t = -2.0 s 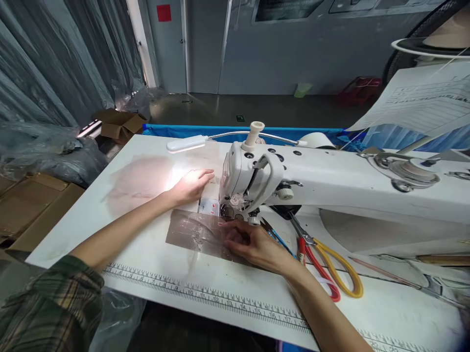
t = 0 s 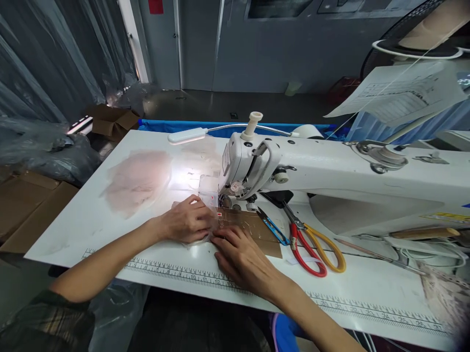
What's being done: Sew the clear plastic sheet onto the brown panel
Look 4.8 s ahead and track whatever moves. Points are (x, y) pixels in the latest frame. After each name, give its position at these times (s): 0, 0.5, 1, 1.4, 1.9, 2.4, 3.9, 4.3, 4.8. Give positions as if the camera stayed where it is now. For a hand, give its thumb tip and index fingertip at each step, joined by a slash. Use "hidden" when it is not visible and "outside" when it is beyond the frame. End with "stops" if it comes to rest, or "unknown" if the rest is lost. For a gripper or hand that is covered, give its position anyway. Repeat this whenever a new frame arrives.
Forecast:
left hand: (208, 228)/(212, 226) (210, 227)/(204, 231) (214, 224)/(215, 224) (214, 238)/(216, 234) (212, 235)/(208, 230) (208, 231)/(205, 233) (210, 212)/(208, 208) (209, 213)/(209, 207) (211, 217)/(212, 205)
right hand: (220, 254)/(210, 241) (223, 221)/(212, 211) (225, 220)/(211, 208) (224, 222)/(213, 211) (225, 221)/(212, 210) (226, 221)/(212, 215) (226, 230)/(212, 225) stops

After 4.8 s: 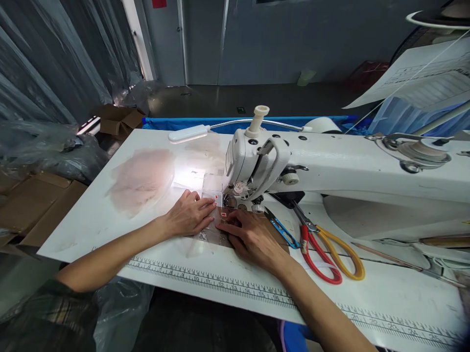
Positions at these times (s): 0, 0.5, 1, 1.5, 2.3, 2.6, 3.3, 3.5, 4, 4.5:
sheer translucent pinkish sheet: (209, 210) (212, 206) (212, 206) (212, 204) (211, 202) stops
left hand: (214, 218)/(216, 205) (219, 212)/(221, 199) (220, 213)/(220, 198) (221, 213)/(221, 200) (219, 221)/(221, 217) (220, 218)/(221, 211) (215, 216)/(218, 211) (218, 229)/(222, 223) (220, 218)/(222, 219) (221, 221)/(219, 225)
right hand: (229, 231)/(216, 226) (233, 224)/(221, 218) (232, 227)/(220, 218) (232, 227)/(220, 219) (232, 227)/(220, 219) (232, 225)/(221, 212) (246, 212)/(238, 216) (243, 213)/(234, 215) (241, 213)/(230, 208) (236, 219)/(223, 210)

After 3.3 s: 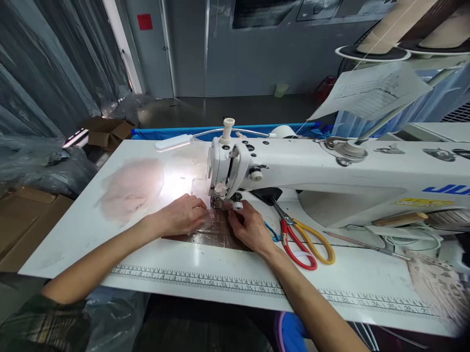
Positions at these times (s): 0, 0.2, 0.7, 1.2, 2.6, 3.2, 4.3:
sheer translucent pinkish sheet: (198, 201) (198, 202) (200, 200) (200, 201) (198, 196) (199, 195) (196, 184)
left hand: (203, 216)/(206, 212) (207, 230)/(210, 223) (207, 218)/(210, 220) (209, 221)/(208, 225) (208, 228)/(209, 222) (209, 223)/(208, 214) (212, 224)/(209, 206)
right hand: (231, 211)/(224, 215) (229, 213)/(221, 215) (227, 213)/(217, 209) (223, 219)/(212, 212) (221, 219)/(211, 211) (221, 220)/(212, 210) (232, 205)/(233, 214)

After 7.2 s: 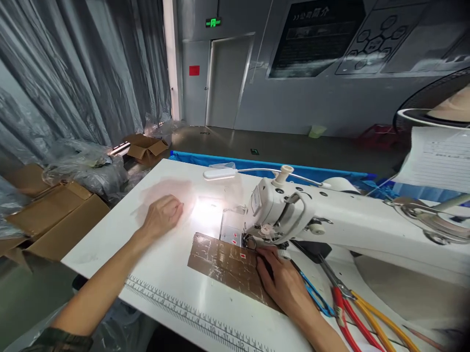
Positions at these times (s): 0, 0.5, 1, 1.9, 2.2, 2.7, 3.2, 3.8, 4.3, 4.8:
sheer translucent pinkish sheet: (173, 206) (214, 251) (217, 254) (220, 243) (229, 248) (228, 248) (229, 247) (224, 245) (230, 247) (229, 250)
left hand: (181, 207)/(180, 214) (212, 245)/(213, 246) (215, 247)/(213, 253) (208, 223)/(214, 222) (239, 261)/(235, 264) (232, 255)/(234, 250) (235, 248)/(234, 252) (228, 234)/(227, 235) (224, 274)/(224, 266) (237, 288)/(231, 279)
right hand: (259, 258)/(253, 250) (258, 260)/(250, 252) (253, 263)/(241, 257) (248, 258)/(246, 243) (257, 258)/(249, 248) (253, 262)/(245, 256) (245, 271)/(240, 256) (241, 268)/(239, 266) (252, 267)/(238, 240) (257, 263)/(241, 241)

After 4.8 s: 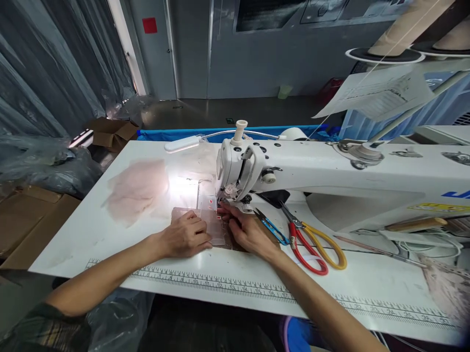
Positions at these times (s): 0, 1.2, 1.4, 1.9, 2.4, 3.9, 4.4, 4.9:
left hand: (214, 244)/(209, 238) (207, 229)/(210, 230) (206, 226)/(207, 228) (209, 238)/(209, 236) (209, 236)/(211, 237) (209, 236)/(209, 216) (209, 238)/(210, 214) (211, 222)/(211, 211)
right hand: (231, 220)/(217, 204) (229, 225)/(216, 225) (227, 239)/(210, 237) (225, 226)/(212, 217) (226, 226)/(212, 217) (227, 235)/(211, 230) stops

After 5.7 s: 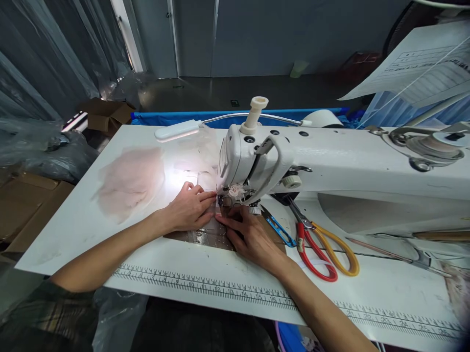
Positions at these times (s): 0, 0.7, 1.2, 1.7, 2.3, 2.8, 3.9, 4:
left hand: (212, 213)/(213, 201) (215, 214)/(214, 202) (215, 214)/(214, 202) (215, 215)/(217, 202) (215, 215)/(217, 200) (215, 215)/(215, 211) (202, 217)/(204, 219) (203, 206)/(202, 215)

